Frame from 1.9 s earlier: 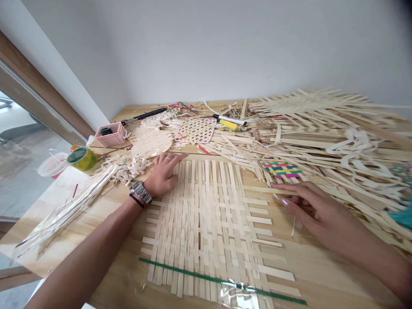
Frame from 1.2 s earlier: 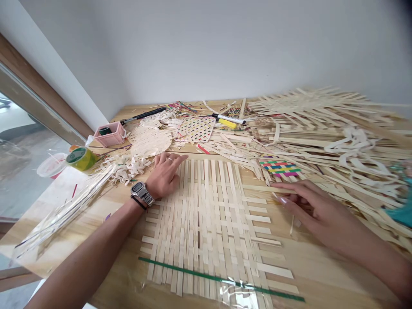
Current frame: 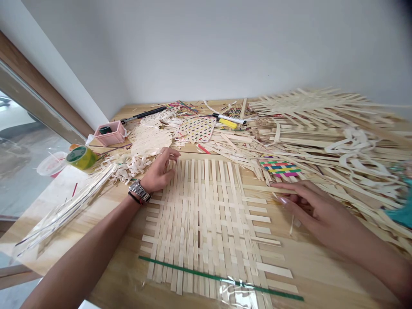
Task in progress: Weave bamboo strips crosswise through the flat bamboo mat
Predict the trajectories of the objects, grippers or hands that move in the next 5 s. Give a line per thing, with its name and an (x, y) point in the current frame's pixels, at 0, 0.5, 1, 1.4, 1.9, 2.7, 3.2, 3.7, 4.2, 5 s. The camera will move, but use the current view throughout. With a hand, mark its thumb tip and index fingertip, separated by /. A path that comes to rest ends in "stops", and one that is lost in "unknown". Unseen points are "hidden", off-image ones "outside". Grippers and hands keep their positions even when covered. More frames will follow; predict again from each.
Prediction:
left hand: (174, 172)/(180, 158) (176, 168)/(178, 157) (175, 164)/(178, 158) (175, 163)/(176, 153) (179, 167)/(182, 167) (178, 166)/(181, 166) (179, 167)/(182, 167) (180, 169)/(182, 166) stops
right hand: (279, 197)/(271, 189) (279, 197)/(272, 189) (280, 197)/(270, 187) (278, 197)/(270, 188) (279, 196)/(269, 187) (278, 196)/(269, 187) (278, 198)/(268, 183) (287, 192)/(278, 186) (289, 192)/(280, 186) (285, 194)/(278, 189)

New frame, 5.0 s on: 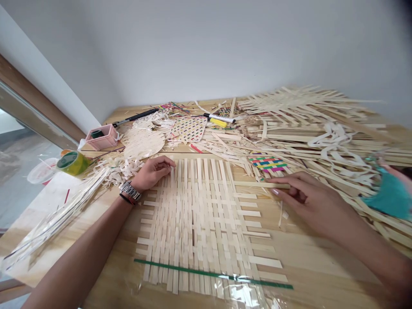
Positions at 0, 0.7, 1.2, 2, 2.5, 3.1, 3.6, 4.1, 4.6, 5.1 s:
right hand: (273, 189)/(267, 184) (274, 188)/(265, 184) (276, 186)/(269, 183) (280, 185)/(275, 186) (274, 186)/(269, 186) (276, 187)/(273, 186) (274, 187)/(270, 186) (277, 185)/(270, 182) (276, 185)/(269, 184) (273, 187)/(266, 184)

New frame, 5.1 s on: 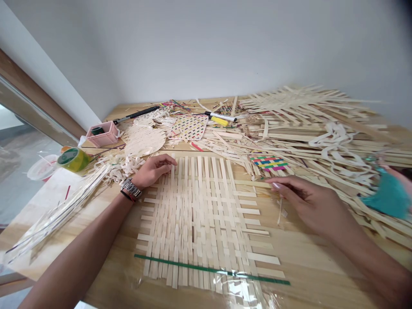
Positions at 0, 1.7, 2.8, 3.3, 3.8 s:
left hand: (173, 167)/(177, 166) (164, 168)/(173, 157) (168, 166)/(169, 155) stops

